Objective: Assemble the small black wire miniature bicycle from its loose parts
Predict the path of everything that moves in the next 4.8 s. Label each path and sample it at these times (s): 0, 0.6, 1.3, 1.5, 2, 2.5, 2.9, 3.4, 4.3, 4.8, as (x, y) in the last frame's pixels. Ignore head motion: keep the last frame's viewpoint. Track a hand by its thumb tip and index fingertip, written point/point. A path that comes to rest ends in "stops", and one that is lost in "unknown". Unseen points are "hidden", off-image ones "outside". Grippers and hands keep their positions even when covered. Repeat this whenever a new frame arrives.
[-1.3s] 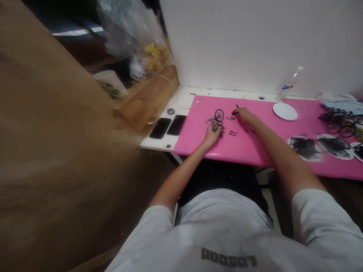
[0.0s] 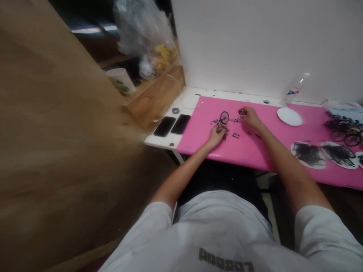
miniature bicycle frame with wheel: (221, 125) (223, 120) (236, 124) (237, 125) (240, 127) (240, 127) (240, 128) (239, 126) (241, 127) (242, 127)
small black chain and sprocket piece: (252, 117) (273, 119) (250, 137) (251, 138) (250, 141) (247, 141) (247, 141) (248, 140) (250, 141) (251, 139)
left hand: (227, 129)/(225, 127) (228, 125)/(228, 122) (242, 129)/(240, 127) (244, 131)/(242, 128) (247, 133)/(245, 131) (246, 133)/(244, 131) (247, 134)/(244, 132) (245, 133)/(244, 130) (250, 138)/(246, 128) (251, 142)/(247, 129)

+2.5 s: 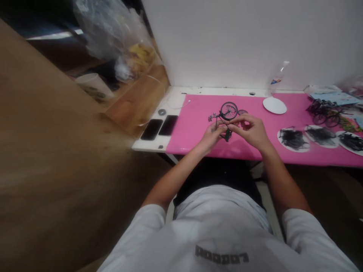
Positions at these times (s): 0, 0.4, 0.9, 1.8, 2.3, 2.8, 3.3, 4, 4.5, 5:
left hand: (229, 126)/(228, 124) (230, 127)/(228, 125) (229, 126)/(228, 123) (233, 130)/(230, 121) (234, 134)/(231, 121) (234, 135)/(231, 122) (234, 134)/(232, 124) (232, 133)/(231, 126) stops

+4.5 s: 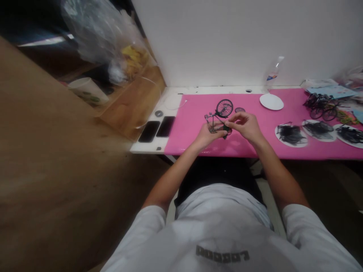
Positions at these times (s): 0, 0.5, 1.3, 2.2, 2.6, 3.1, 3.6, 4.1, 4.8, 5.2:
miniature bicycle frame with wheel: (219, 119) (219, 119) (218, 120) (208, 116) (208, 116) (210, 116) (212, 117) stops
small black chain and sprocket piece: (227, 129) (228, 130) (226, 130) (215, 121) (215, 121) (218, 122) stops
left hand: (229, 132)/(228, 123) (228, 131)/(227, 124) (228, 130)/(227, 126) (217, 124)/(216, 120) (217, 124)/(216, 120) (221, 126)/(218, 119) (223, 126)/(221, 120) stops
right hand: (224, 123)/(229, 122) (224, 123)/(229, 122) (222, 124)/(228, 122) (224, 133)/(222, 132) (223, 132)/(222, 132) (224, 132)/(223, 133) (226, 124)/(226, 125) (222, 122)/(222, 124) stops

